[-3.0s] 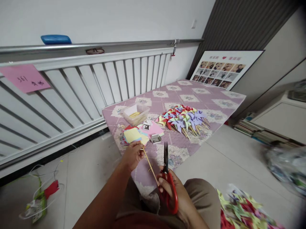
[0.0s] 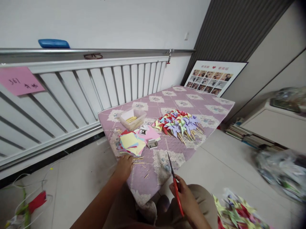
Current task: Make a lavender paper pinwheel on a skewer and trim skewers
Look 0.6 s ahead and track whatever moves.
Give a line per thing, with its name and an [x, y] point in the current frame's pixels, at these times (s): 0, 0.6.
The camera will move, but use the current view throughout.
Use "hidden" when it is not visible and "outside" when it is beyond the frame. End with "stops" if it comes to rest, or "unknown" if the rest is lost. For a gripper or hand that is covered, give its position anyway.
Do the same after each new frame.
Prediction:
red-handled scissors: [169, 171] [169, 150]

